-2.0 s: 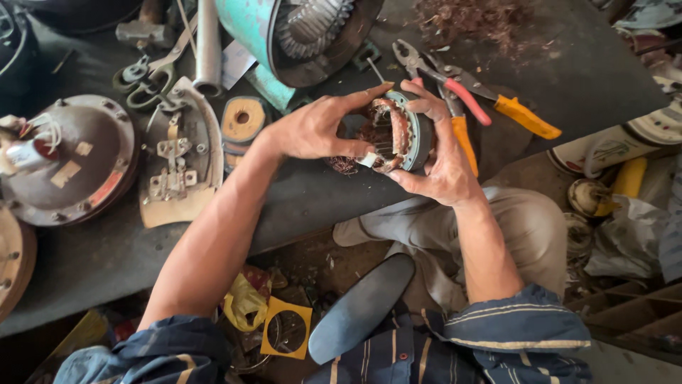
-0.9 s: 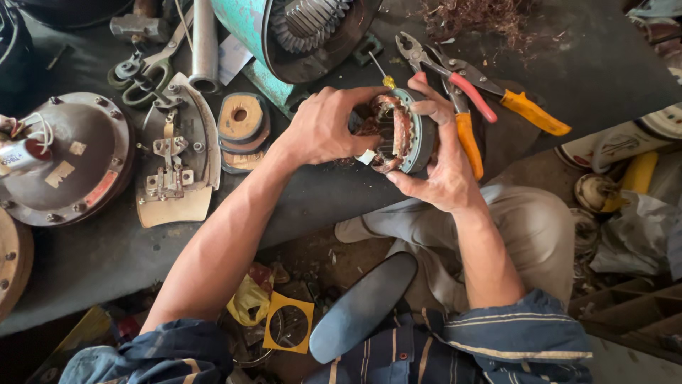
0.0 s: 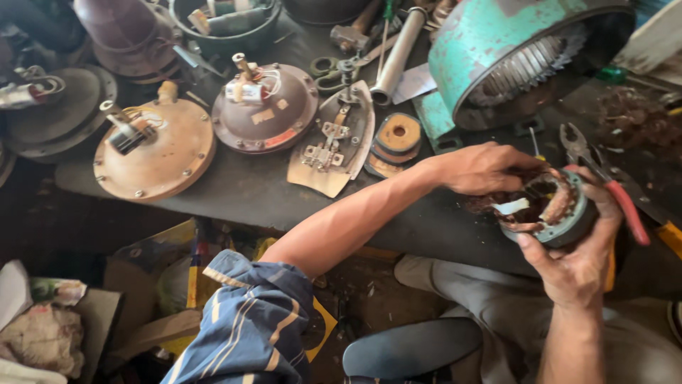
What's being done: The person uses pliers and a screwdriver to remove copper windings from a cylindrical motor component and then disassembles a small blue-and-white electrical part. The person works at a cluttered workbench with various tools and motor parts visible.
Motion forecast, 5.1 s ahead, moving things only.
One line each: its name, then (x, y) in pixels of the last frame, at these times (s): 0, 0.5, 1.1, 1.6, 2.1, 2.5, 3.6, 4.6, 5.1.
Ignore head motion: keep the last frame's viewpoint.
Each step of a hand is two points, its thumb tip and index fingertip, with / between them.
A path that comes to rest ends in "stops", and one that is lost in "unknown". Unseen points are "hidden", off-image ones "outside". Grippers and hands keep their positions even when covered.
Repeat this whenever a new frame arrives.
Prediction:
small motor stator with copper windings: (549, 208) (539, 205) (541, 205) (539, 202) (549, 206) (535, 208) (522, 189) (499, 192) (500, 189)
small yellow-handled screwdriver: (538, 154) (538, 154) (538, 154) (538, 154) (538, 154) (538, 154) (538, 154) (538, 154) (538, 174)
left hand: (531, 189)/(565, 162) (520, 188)/(582, 174) (539, 192)/(570, 144) (536, 187)/(584, 143) (523, 179)/(575, 134) (508, 179)/(575, 142) (517, 202)/(576, 166) (506, 197)/(572, 166) (514, 190)/(576, 169)
right hand: (523, 237)/(587, 188) (510, 238)/(575, 191) (495, 234)/(578, 188) (499, 222)/(568, 183) (505, 223)/(581, 180) (492, 225)/(572, 193) (507, 230)/(568, 183) (643, 205)/(654, 187) (546, 200)/(553, 186)

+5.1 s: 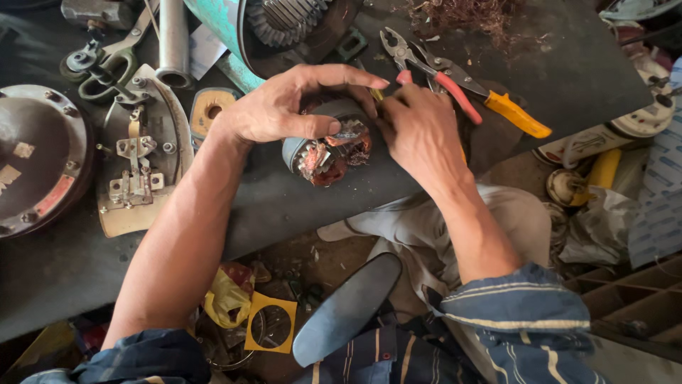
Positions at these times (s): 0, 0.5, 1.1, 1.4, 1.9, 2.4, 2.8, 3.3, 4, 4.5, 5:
small yellow-handled screwdriver: (376, 95) (427, 170) (372, 177) (375, 173) (352, 202) (370, 181) (370, 178) (384, 192) (378, 176) (382, 191) (369, 195)
left hand: (338, 138)/(384, 88) (338, 142)/(384, 87) (348, 160)/(392, 98) (351, 161)/(399, 107) (349, 151)/(395, 97) (348, 149)/(393, 99) (349, 150)/(394, 100) (349, 156)/(394, 104) (348, 152)/(394, 103) (349, 146)/(386, 96) (349, 146)/(392, 96)
right hand: (388, 121)/(387, 105) (435, 174)/(435, 156) (393, 205)/(369, 181) (390, 186)/(374, 169) (365, 242)/(346, 203) (391, 208)/(360, 184) (398, 204)/(360, 183) (406, 211)/(370, 195) (393, 190)/(374, 173) (379, 201)/(364, 172) (371, 204)/(353, 180)

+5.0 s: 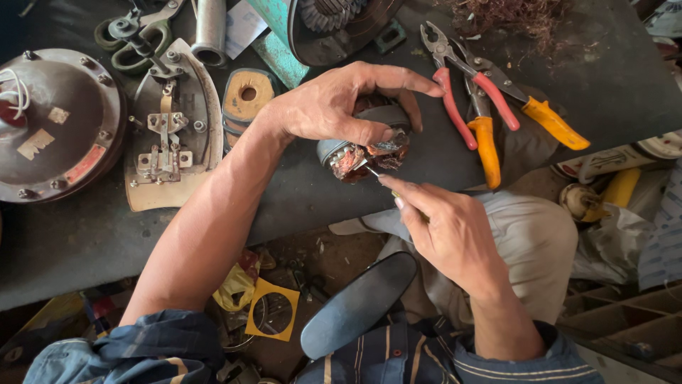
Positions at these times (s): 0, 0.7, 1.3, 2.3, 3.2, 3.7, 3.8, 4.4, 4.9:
small motor stator with copper windings: (362, 140) (362, 138) (363, 133) (359, 127) (360, 128) (361, 128) (360, 126) (360, 131) (368, 135)
small yellow-handled screwdriver: (396, 192) (392, 186) (385, 179) (381, 161) (403, 173) (400, 178) (397, 173) (431, 168) (438, 174)
left hand: (389, 140)/(441, 92) (391, 136)/(442, 84) (389, 116)/(425, 66) (375, 96)/(414, 37) (380, 100)/(415, 44) (376, 93)/(410, 33) (374, 95)/(410, 30) (385, 108)/(421, 51) (387, 122)/(430, 74)
right hand: (403, 202)/(387, 176) (404, 194)/(386, 168) (396, 194)/(381, 167) (385, 173)/(375, 147) (400, 187)/(383, 163) (398, 184)/(380, 161) (392, 177)/(374, 154) (427, 172)/(425, 150) (433, 173)/(436, 152)

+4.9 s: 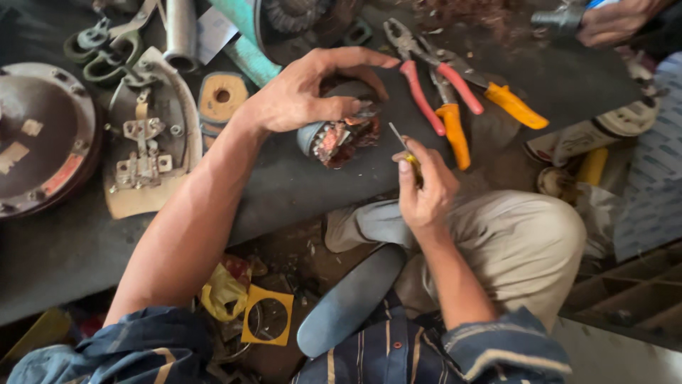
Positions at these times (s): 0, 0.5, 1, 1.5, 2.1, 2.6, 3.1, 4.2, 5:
small motor stator with copper windings: (340, 126) (341, 127) (348, 141) (349, 124) (351, 115) (355, 110) (351, 115) stops
small yellow-handled screwdriver: (410, 159) (414, 155) (415, 161) (414, 161) (410, 189) (393, 230) (379, 264) (380, 258) (380, 247)
left hand: (357, 112)/(392, 64) (355, 106)/(389, 62) (380, 120)/(422, 69) (362, 108)/(396, 61) (354, 96)/(382, 56) stops
right hand: (405, 158)/(407, 139) (409, 153)/(412, 134) (410, 154)/(412, 136) (410, 160)/(412, 141) (410, 194)/(410, 180) (398, 268)/(395, 258) (379, 275)/(373, 260) (378, 266)/(375, 252) (376, 255)/(375, 241)

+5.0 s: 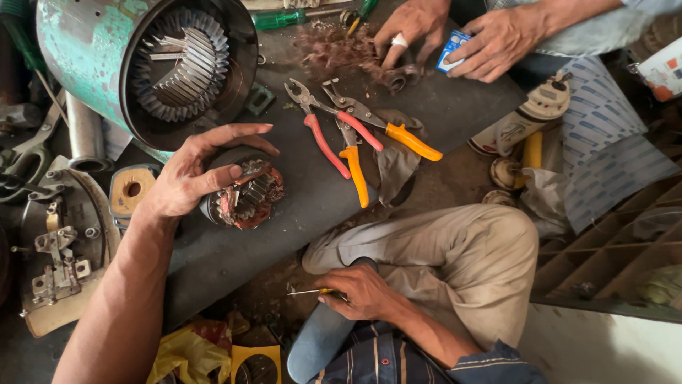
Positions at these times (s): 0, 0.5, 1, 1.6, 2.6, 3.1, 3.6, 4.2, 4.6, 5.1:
small motor stator with copper windings: (242, 190) (242, 190) (241, 191) (240, 192) (233, 202) (228, 203) (238, 204) stops
small yellow-handled screwdriver: (325, 291) (324, 290) (324, 291) (323, 289) (320, 243) (277, 227) (274, 227) (292, 225) (286, 222) (293, 216)
left hand: (239, 178)/(264, 129) (238, 177)/(264, 130) (240, 178)/(265, 129) (237, 178)/(265, 129) (239, 184)/(268, 135) (243, 192)/(270, 144) (252, 193)/(278, 149) (251, 183)/(275, 141) (250, 186)/(274, 144) (252, 188)/(275, 146)
right hand: (323, 300)/(319, 286) (324, 300)/(317, 286) (322, 299)/(315, 285) (322, 299)/(315, 285) (325, 250)/(310, 233) (288, 236)/(271, 220) (283, 237)/(270, 222) (286, 233)/(285, 215) (276, 228)/(279, 215) (300, 216)/(312, 215)

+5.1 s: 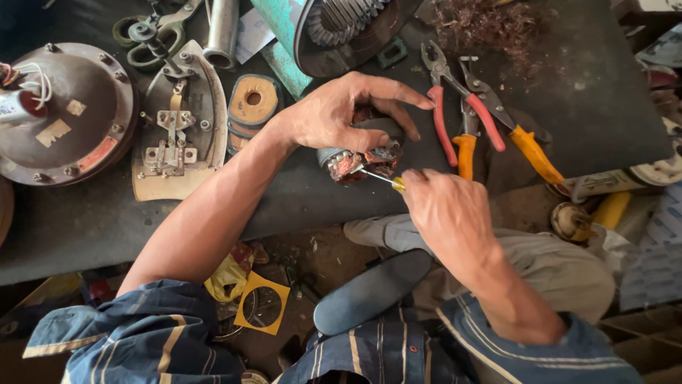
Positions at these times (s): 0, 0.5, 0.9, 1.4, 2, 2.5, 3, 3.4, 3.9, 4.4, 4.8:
small motor stator with copper windings: (360, 149) (365, 146) (360, 142) (356, 133) (362, 137) (373, 138) (368, 137) (377, 141) (393, 138) (410, 140) hidden
small yellow-handled screwdriver: (397, 183) (396, 180) (395, 185) (393, 164) (452, 184) (463, 108) (586, 94) (641, 90) (634, 125) (515, 76) (494, 79)
small blue-and-white electrical part: hidden hidden hidden hidden hidden outside outside outside outside (506, 114) (499, 115)
left hand: (382, 141)/(428, 107) (390, 140)/(433, 103) (379, 124)/(420, 88) (375, 103)/(411, 61) (377, 113)/(414, 79) (384, 109)/(417, 80) (377, 106)/(403, 68) (375, 147)/(411, 94) (402, 132)/(426, 84) (429, 126)/(451, 95) (446, 144)/(475, 100)
right hand: (405, 186)/(416, 190) (400, 185)/(412, 182) (380, 190)/(399, 208) (377, 164)/(377, 183) (440, 189)/(444, 172) (460, 124)/(458, 89) (587, 124)/(598, 102) (624, 117)/(621, 98) (595, 144)/(618, 114) (470, 134)/(497, 89) (465, 131)/(481, 94)

